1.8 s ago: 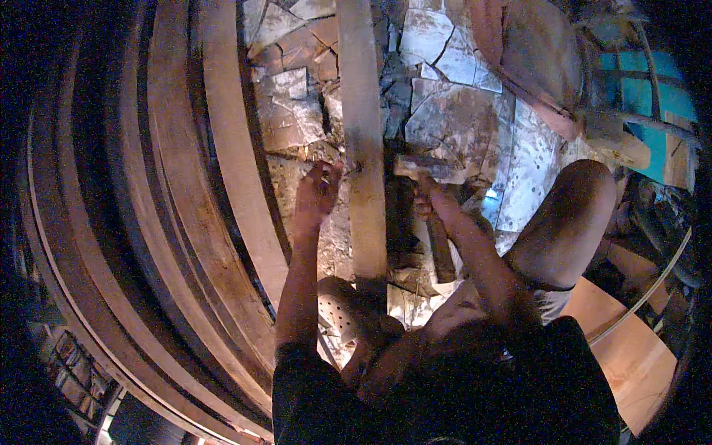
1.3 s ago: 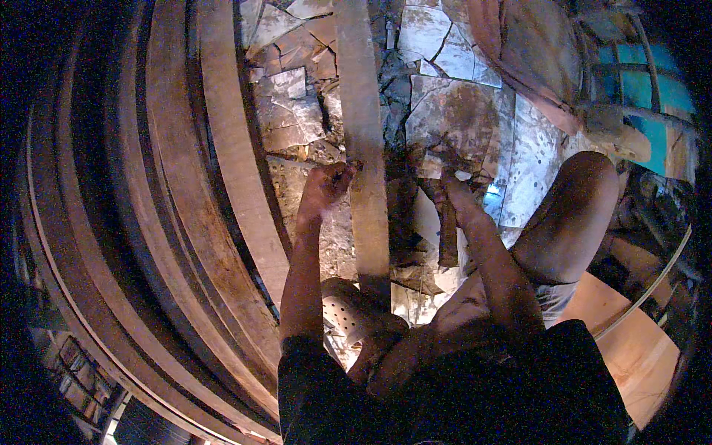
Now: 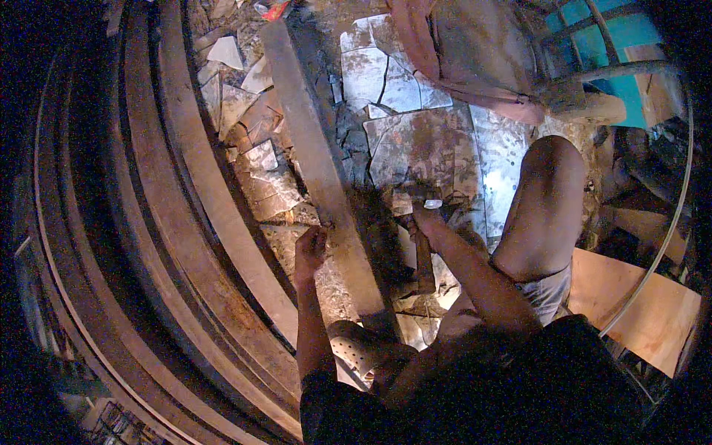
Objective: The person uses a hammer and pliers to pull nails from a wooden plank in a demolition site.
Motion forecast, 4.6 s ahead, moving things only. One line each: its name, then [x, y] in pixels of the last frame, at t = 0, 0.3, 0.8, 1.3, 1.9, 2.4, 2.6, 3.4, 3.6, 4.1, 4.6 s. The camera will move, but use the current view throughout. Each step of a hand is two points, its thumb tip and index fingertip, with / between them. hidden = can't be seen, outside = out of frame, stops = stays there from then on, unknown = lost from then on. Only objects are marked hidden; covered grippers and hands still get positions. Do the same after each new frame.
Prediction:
wooden-handled hammer: [422, 231] [429, 228] [452, 200] [459, 196] [446, 219] [449, 222] [454, 219] [437, 250] stops
long grey wooden plank: [349, 261] [349, 261] [349, 261] [349, 261] [349, 261] [349, 261] [349, 261] [349, 261] [361, 272] [356, 285] [358, 294]
left hand: [325, 228]/[322, 233] [328, 226]/[326, 232] [286, 269]/[291, 272] [278, 286]/[286, 287] [328, 226]/[325, 225] [325, 233]/[327, 229] [330, 227]/[324, 220] [325, 404]/[320, 393] [348, 378]/[345, 366] [378, 328]/[378, 320] [374, 323]/[374, 321]
right hand: [411, 200]/[410, 217] [418, 199]/[417, 215] [446, 170]/[441, 182] [444, 173]/[437, 181] [434, 198]/[434, 210] [436, 198]/[436, 209] [440, 198]/[438, 195] [344, 209]/[341, 202] [342, 213]/[341, 205] [341, 210]/[338, 202] [338, 205]/[341, 186]

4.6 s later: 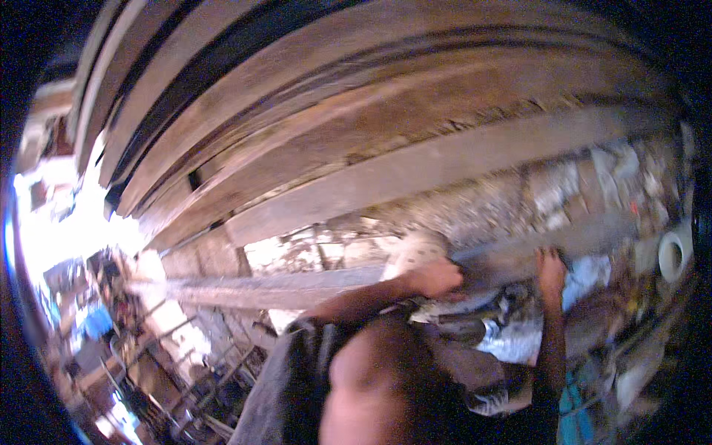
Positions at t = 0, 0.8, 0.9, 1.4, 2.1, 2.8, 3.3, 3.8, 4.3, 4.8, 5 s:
long grey wooden plank: [467, 270] [477, 267] [479, 267] [476, 266] [474, 266] [478, 267] [473, 261] [475, 268] [471, 260] [470, 266] [464, 248]
left hand: [459, 301]/[440, 287] [469, 300]/[462, 286] [468, 297]/[460, 283] [467, 292]/[465, 277] [463, 298]/[460, 279] [465, 294]/[462, 277] [461, 293]/[458, 279] [452, 291]/[451, 279] [455, 286]/[452, 277] [442, 269]/[441, 262] [386, 241]/[383, 234]
right hand: [534, 253]/[541, 253] [543, 255]/[547, 259] [540, 256]/[545, 263] [531, 262]/[533, 266] [528, 259]/[530, 263] [568, 231]/[565, 243] [512, 307]/[514, 309] [495, 262]/[509, 261] [461, 233]/[473, 230] [455, 230]/[458, 229] [460, 232]/[466, 232]

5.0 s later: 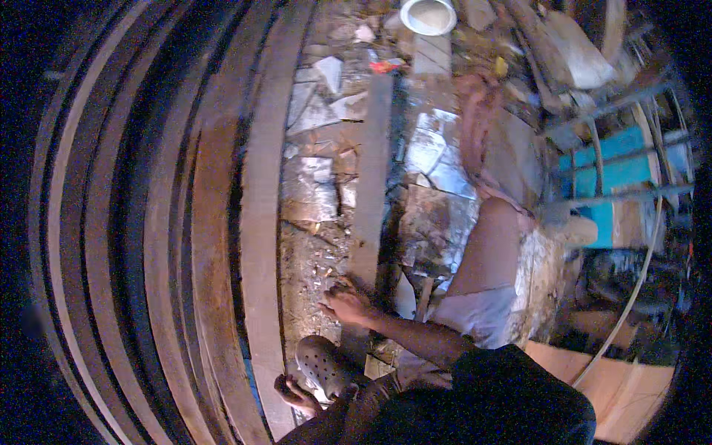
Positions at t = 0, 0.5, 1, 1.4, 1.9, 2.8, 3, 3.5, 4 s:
long grey wooden plank: [358, 291] [362, 323] [361, 328] [359, 332] [358, 327] [350, 387] [351, 387] [350, 380] [366, 346]
left hand: [293, 373]/[293, 369] [336, 398]/[334, 398] [341, 400]/[342, 398] [340, 399]/[343, 398] [342, 398]/[344, 397] [342, 393]/[339, 395] [339, 393]/[337, 396] [329, 396]/[332, 397] [332, 404]/[331, 405]
right hand: [322, 307]/[330, 297] [333, 303]/[345, 295] [338, 297]/[352, 294] [338, 295]/[350, 288] [342, 290]/[355, 285] [345, 283]/[350, 270] [344, 282]/[348, 267] [247, 181]/[246, 171] [335, 279]/[337, 264]

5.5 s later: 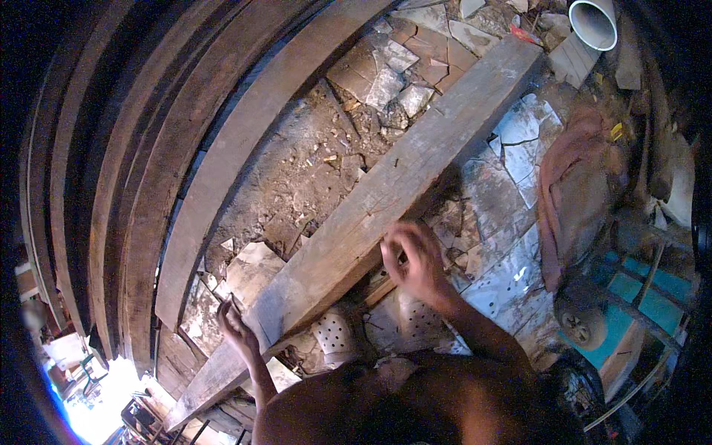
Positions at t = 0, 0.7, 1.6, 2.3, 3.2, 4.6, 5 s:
long grey wooden plank: [339, 247] [341, 234] [339, 214] [333, 246] [290, 325] [338, 248] [338, 248]
pliers with black and orange handles: hidden hidden hidden [411, 295] [456, 273] [384, 253] [377, 183]
left hand: [229, 313]/[229, 307] [266, 281]/[267, 293] [246, 257]/[251, 261] [297, 275]/[278, 262] [318, 272]/[299, 256] [400, 267]/[392, 247] [321, 122]/[334, 135]
right hand: [380, 249]/[387, 239] [349, 302]/[369, 264] [342, 283]/[351, 248] [407, 304]/[425, 282] [451, 283]/[456, 263] [403, 272]/[400, 250] [451, 143]/[450, 181]

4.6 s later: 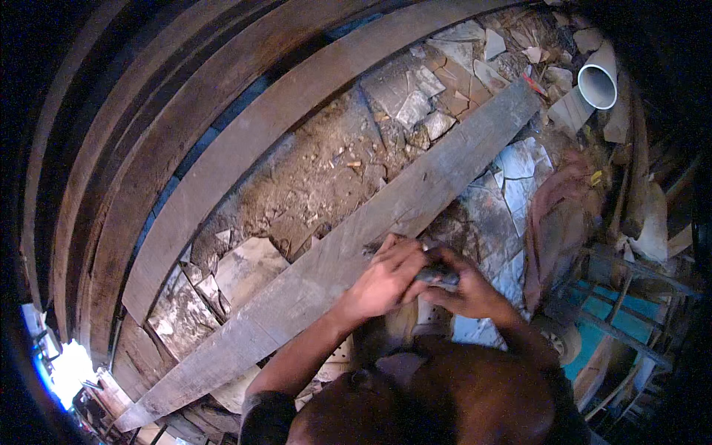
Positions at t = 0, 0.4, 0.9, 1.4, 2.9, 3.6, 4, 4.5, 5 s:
pliers with black and orange handles: [414, 265] [418, 200] [446, 172] [438, 178] [454, 143] [465, 146] [436, 138] [433, 144] [440, 141]
left hand: [426, 279]/[421, 259] [381, 133]/[385, 147] [454, 122]/[438, 156] [442, 132]/[429, 163] [312, 239]/[287, 196] [311, 280]/[286, 256] [314, 285]/[287, 260] stops
right hand: [436, 282]/[428, 263] [483, 177]/[473, 209] [491, 152]/[481, 183] [489, 161]/[480, 188] [488, 97]/[459, 99] [500, 102]/[483, 116] [418, 87]/[426, 107] [403, 101]/[422, 99] [450, 71]/[433, 80]

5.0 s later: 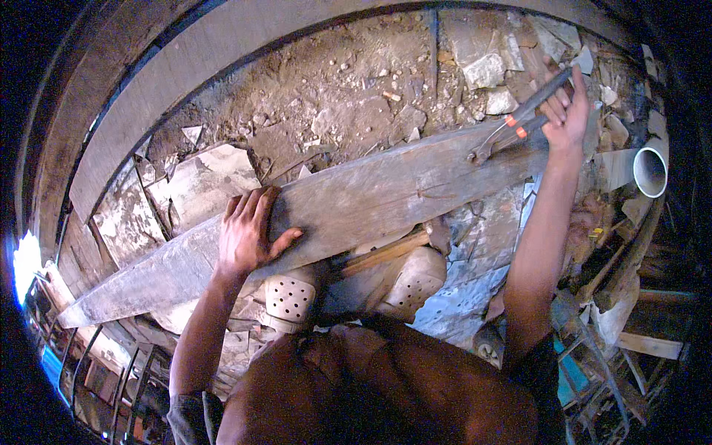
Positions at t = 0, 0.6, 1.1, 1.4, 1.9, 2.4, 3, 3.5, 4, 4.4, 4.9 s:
pliers with black and orange handles: [516, 126] [502, 191] [519, 150] [531, 159] [545, 161] [525, 159] [522, 136] [546, 142] [555, 125] [571, 150] [534, 147]
left hand: [299, 230]/[271, 188] [324, 190]/[298, 153] [548, 89]/[517, 81] [555, 141]/[532, 122] [533, 161]/[527, 124] [506, 158]/[481, 116] [395, 185]/[364, 145] [545, 181]/[569, 146] [548, 163]/[556, 134] [547, 175]/[550, 152] [513, 179]/[513, 111]
right hand: [572, 71]/[547, 63] [607, 206]/[607, 182] [606, 175]/[610, 161] [598, 174]/[599, 165] [605, 162]/[591, 131] [614, 162]/[580, 143] [613, 101]/[581, 97] [594, 136]/[573, 121] [566, 104]/[590, 137] [570, 133]/[578, 144] [581, 111]/[591, 144]

